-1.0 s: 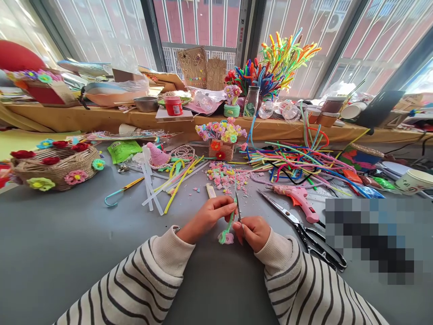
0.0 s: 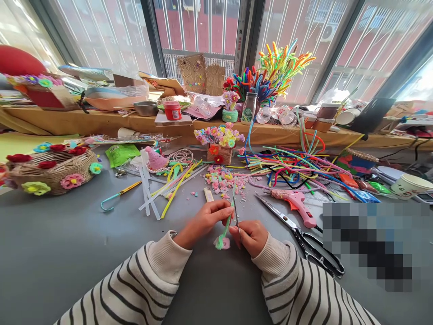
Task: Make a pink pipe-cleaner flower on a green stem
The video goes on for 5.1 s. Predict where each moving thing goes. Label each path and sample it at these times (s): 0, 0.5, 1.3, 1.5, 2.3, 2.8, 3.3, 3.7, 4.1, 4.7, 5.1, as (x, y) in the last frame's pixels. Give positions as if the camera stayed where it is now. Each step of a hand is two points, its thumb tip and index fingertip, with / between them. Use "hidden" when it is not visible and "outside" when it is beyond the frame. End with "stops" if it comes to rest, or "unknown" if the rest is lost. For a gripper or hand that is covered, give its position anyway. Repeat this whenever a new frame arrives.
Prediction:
pink pipe-cleaner flower with green stem: (227, 227) (227, 226) (227, 226) (226, 223) (231, 215) stops
small metal scissors: (236, 217) (237, 217) (237, 218) (239, 216) (244, 213) (237, 218) (236, 217) (236, 217) stops
right hand: (230, 227)/(239, 249) (231, 228)/(239, 252) (231, 225)/(242, 251) (232, 225)/(239, 250) (240, 218)/(239, 241) (231, 229)/(238, 251) (231, 230)/(240, 253) (233, 230)/(241, 254) (237, 226)/(238, 251) (236, 225)/(241, 250) (234, 224)/(243, 250)

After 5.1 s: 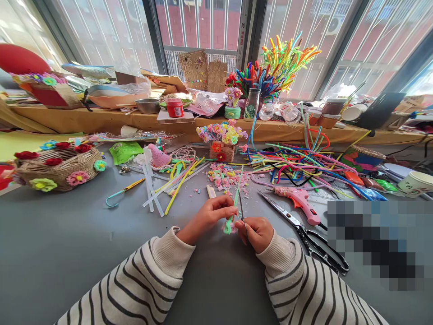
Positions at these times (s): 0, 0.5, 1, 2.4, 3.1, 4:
right hand: (237, 221)/(246, 247) (238, 224)/(242, 246) (241, 217)/(245, 241) (236, 226)/(238, 246) (233, 228)/(240, 246) (235, 231)/(248, 251)

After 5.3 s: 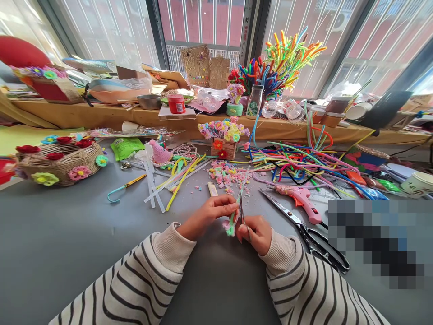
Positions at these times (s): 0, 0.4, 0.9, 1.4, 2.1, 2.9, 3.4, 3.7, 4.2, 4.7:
small metal scissors: (242, 214) (242, 213) (244, 211) (244, 211) (247, 209) (245, 213) (244, 210) (245, 209) (244, 209) (259, 201)
left hand: (238, 207)/(236, 216) (238, 205)/(236, 215) (237, 204)/(236, 214) (239, 205)/(237, 215) (239, 205)/(234, 212) (243, 212)/(232, 212) (240, 208)/(230, 209) (240, 207)/(229, 209) (239, 206)/(229, 210) (240, 208)/(229, 212)
right hand: (239, 225)/(243, 244) (237, 225)/(247, 246) (239, 221)/(246, 244) (238, 219)/(248, 243) (240, 218)/(246, 240) (239, 221)/(244, 242) (239, 219)/(244, 240) (239, 218)/(246, 238) (239, 216)/(246, 236) (261, 200)/(250, 223)

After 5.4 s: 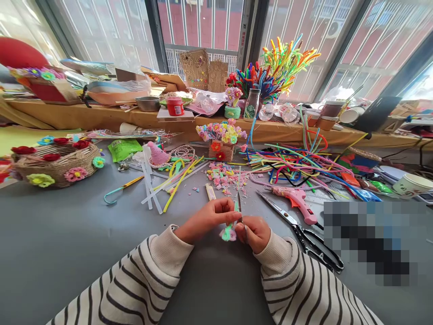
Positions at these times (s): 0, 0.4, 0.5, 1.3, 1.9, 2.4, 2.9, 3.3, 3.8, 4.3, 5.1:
pink pipe-cleaner flower with green stem: (233, 219) (231, 216) (232, 217) (233, 220) (234, 223) (233, 218) (233, 220) (232, 221) (233, 223) (233, 224) (227, 199)
small metal scissors: (241, 214) (246, 208) (246, 209) (244, 209) (250, 205) (254, 204) (250, 205) (250, 204) (253, 203) stops
left hand: (241, 215)/(232, 216) (239, 211)/(230, 213) (239, 212)/(231, 214) (241, 214)/(232, 216) (242, 216)/(235, 221) (238, 211)/(234, 219) (239, 213)/(239, 226) (239, 212)/(237, 224) (241, 215)/(240, 229) (240, 216)/(240, 230) (232, 199)/(231, 204)
right hand: (237, 223)/(243, 243) (242, 217)/(245, 241) (243, 218)/(243, 240) (238, 219)/(245, 240) (247, 213)/(243, 234) (251, 208)/(244, 230) (249, 214)/(241, 233) (245, 213)/(245, 235) (248, 211)/(248, 232) (250, 209)/(249, 231) (245, 206)/(241, 222)

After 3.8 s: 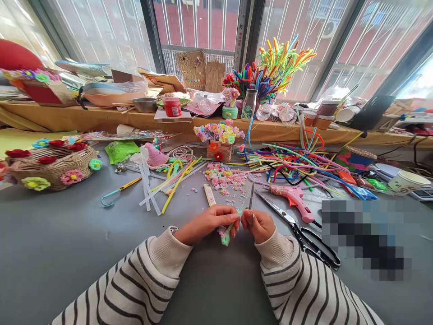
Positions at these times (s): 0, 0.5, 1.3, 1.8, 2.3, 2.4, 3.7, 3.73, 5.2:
pink pipe-cleaner flower with green stem: (231, 225) (231, 225) (224, 201) (230, 208) (234, 200) (233, 200) (236, 199) (235, 199) (231, 196)
small metal scissors: (251, 204) (252, 204) (252, 204) (249, 206) (248, 210) (246, 212) (237, 218) stops
left hand: (239, 216)/(238, 231) (238, 217)/(238, 231) (230, 201)/(229, 206) (227, 202)/(232, 195) (235, 209)/(234, 205) (237, 211)/(236, 213) (233, 207)/(234, 216) (234, 207)/(234, 216) (236, 210)/(231, 214)
right hand: (246, 212)/(246, 233) (248, 210)/(247, 232) (243, 207)/(239, 223) (235, 214)/(230, 223) (233, 217)/(232, 225) (232, 218)/(231, 226) (229, 228)/(232, 243) (229, 228)/(232, 243) (230, 229)/(240, 248)

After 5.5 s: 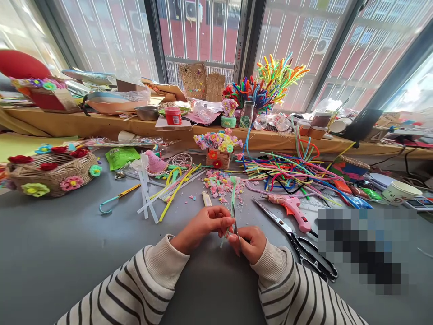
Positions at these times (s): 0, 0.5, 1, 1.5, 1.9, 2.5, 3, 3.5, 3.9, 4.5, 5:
right hand: (229, 236)/(239, 258) (231, 235)/(236, 260) (234, 237)/(232, 257) (231, 234)/(238, 255) (228, 235)/(238, 255) (228, 236)/(240, 258) (230, 233)/(240, 258) (232, 233)/(240, 258) (233, 232)/(241, 257) (234, 227)/(242, 253) (236, 225)/(242, 251)

